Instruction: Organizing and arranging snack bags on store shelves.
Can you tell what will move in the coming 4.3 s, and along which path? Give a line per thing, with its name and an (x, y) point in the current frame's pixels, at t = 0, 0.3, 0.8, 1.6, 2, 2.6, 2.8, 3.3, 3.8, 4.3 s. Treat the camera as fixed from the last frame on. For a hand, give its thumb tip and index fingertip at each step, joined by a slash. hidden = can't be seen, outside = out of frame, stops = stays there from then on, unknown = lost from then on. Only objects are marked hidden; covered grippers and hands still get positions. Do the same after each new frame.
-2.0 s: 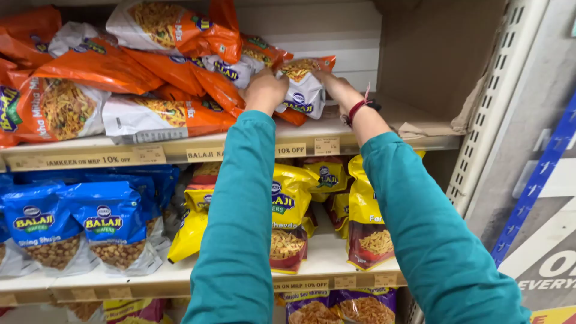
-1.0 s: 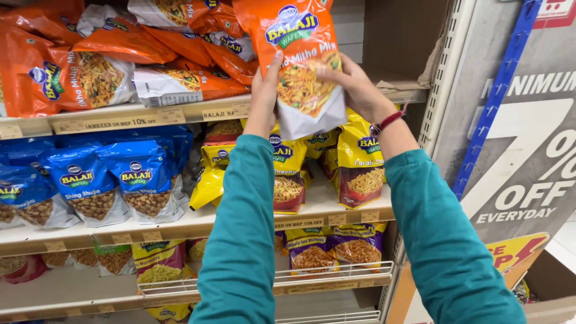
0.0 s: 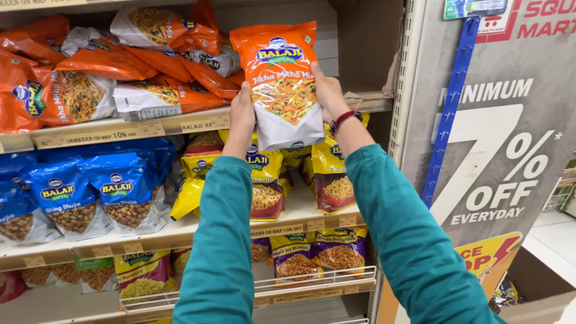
orange and white Balaji snack bag: (282, 86) (287, 81) (311, 56) (350, 72) (340, 74) (335, 71) (330, 69) (339, 70) stops
orange and white Balaji snack bag: (276, 76) (276, 76) (276, 76) (276, 76) (276, 76) (276, 76) (276, 76) (280, 75) (274, 65) (278, 40)
left hand: (245, 82)/(259, 87) (268, 81)/(272, 80) (291, 52)/(268, 48) (337, 57)/(338, 57) (338, 83)/(328, 64) (333, 78)/(322, 64) (327, 79)/(316, 67) (261, 84)/(267, 68) (267, 55)/(259, 55) (258, 55)/(220, 24)
right hand: (314, 61)/(302, 77) (319, 58)/(307, 74) (339, 76)/(350, 37) (368, 52)/(362, 59) (356, 65)/(355, 63) (351, 71)/(352, 62) (354, 69)/(345, 63) (300, 70)/(292, 57) (290, 80)/(279, 56) (287, 39)/(295, 32)

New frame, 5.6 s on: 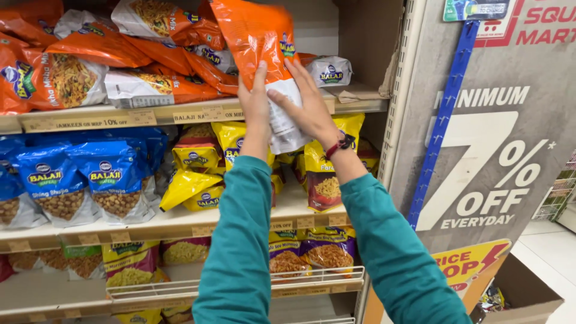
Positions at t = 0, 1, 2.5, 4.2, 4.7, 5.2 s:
orange and white Balaji snack bag: (268, 72) (295, 64) (333, 49) stops
orange and white Balaji snack bag: (167, 22) (167, 22) (167, 22) (200, 31) (205, 39) (210, 48)
orange and white Balaji snack bag: (214, 57) (214, 57) (214, 57) (214, 57) (259, 71) (260, 71)
left hand: (261, 64)/(254, 57) (271, 55)/(269, 65) (322, 56)/(321, 48) (188, 49)/(175, 15) unknown
right hand: (278, 92)/(288, 60) (369, 83)/(347, 58) (349, 52)/(349, 46) (214, 25)/(223, 21) (254, 33)/(256, 30) (237, 45)/(244, 22)

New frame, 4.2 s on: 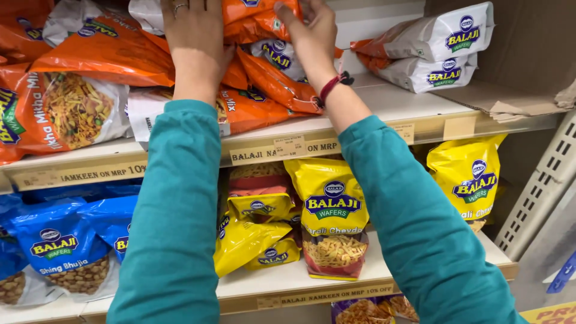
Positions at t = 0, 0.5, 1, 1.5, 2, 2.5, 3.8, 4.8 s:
orange and white Balaji snack bag: (236, 16) (258, 29) (298, 52) (425, 118) (467, 126) (433, 115) (438, 89) outside
orange and white Balaji snack bag: (281, 56) (326, 74) (345, 79) stops
right hand: (279, 5)/outside (339, 16)/(336, 9) (379, 47)/outside (550, 67)/(478, 52) outside (559, 20)/outside outside outside

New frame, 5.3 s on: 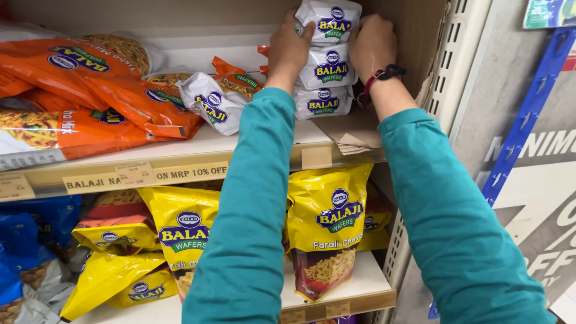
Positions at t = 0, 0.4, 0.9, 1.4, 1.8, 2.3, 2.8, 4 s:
orange and white Balaji snack bag: (326, 22) (291, 38) (289, 13) stops
orange and white Balaji snack bag: (220, 97) (220, 97) (141, 106) outside hidden hidden hidden hidden
left hand: (312, 22)/(294, 6) (267, 33)/(249, 25) (199, 88)/(185, 76) (114, 55)/(173, 95) (97, 128)/(134, 114) (18, 204)/(88, 167) outside/(55, 228) outside/(19, 125)
right hand: (354, 26)/(358, 28) (331, 18)/(338, 21) (201, 126)/(215, 85) (184, 122)/(186, 93) (128, 259)/(64, 215) (164, 187)/(169, 195) (182, 178)/(189, 199) (181, 168)/(165, 148)

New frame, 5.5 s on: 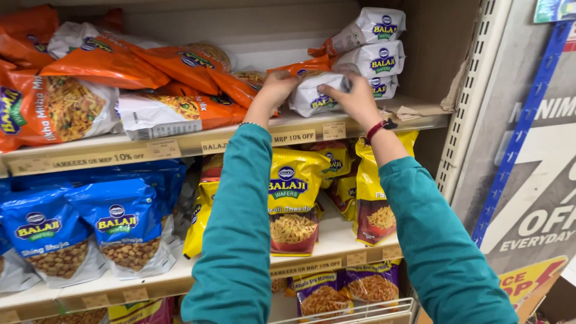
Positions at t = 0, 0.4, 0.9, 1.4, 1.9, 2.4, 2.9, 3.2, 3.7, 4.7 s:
orange and white Balaji snack bag: (313, 88) (309, 88) (299, 89) (299, 89) (322, 88) stops
orange and white Balaji snack bag: (239, 87) (239, 87) (239, 87) (259, 95) (258, 81) (282, 61) (311, 93) (331, 129) (372, 155) (363, 153)
left hand: (301, 74)/(299, 73) (298, 98)/(299, 80) (285, 96)/(269, 90) (250, 83)/(252, 82) (246, 70)/(242, 71) (257, 7)/(237, 3) (274, 86)/(275, 76) (280, 101)/(275, 87) (278, 137)/(286, 125) (324, 181)/(262, 107)
right hand: (324, 82)/(334, 72) (310, 88)/(327, 75) (309, 96)/(307, 93) (300, 107)/(301, 95) (289, 109)/(299, 85) (276, 88)/(301, 56) (326, 93)/(339, 58) (350, 93)/(344, 72) (365, 102)/(365, 86) (362, 99)/(336, 88)

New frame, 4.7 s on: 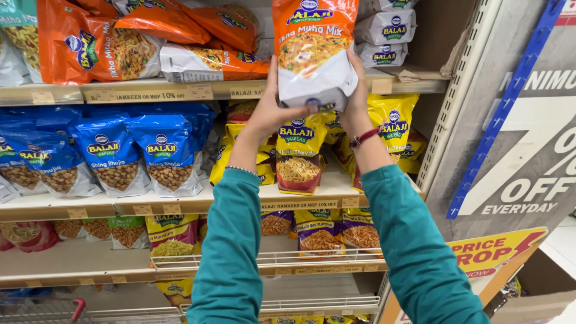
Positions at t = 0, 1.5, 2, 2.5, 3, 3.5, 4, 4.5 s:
orange and white Balaji snack bag: (313, 52) (329, 26) (325, 25) (327, 16) stops
orange and white Balaji snack bag: (229, 27) (229, 27) (229, 27) (225, 15) (258, 2) outside (311, 51) (365, 132)
left hand: (314, 109)/(276, 52) (326, 33)/(311, 31) (268, 13)/outside (243, 57)/(221, 33) (259, 52)/(213, 2) (295, 30)/outside (303, 74)/(285, 57) (329, 131)/(320, 125)
right hand: (355, 53)/(338, 45) (345, 33)/(348, 17) (292, 34)/(291, 26) (240, 41)/(238, 26) outside outside (340, 54)/(332, 52) (388, 71)/(366, 78)

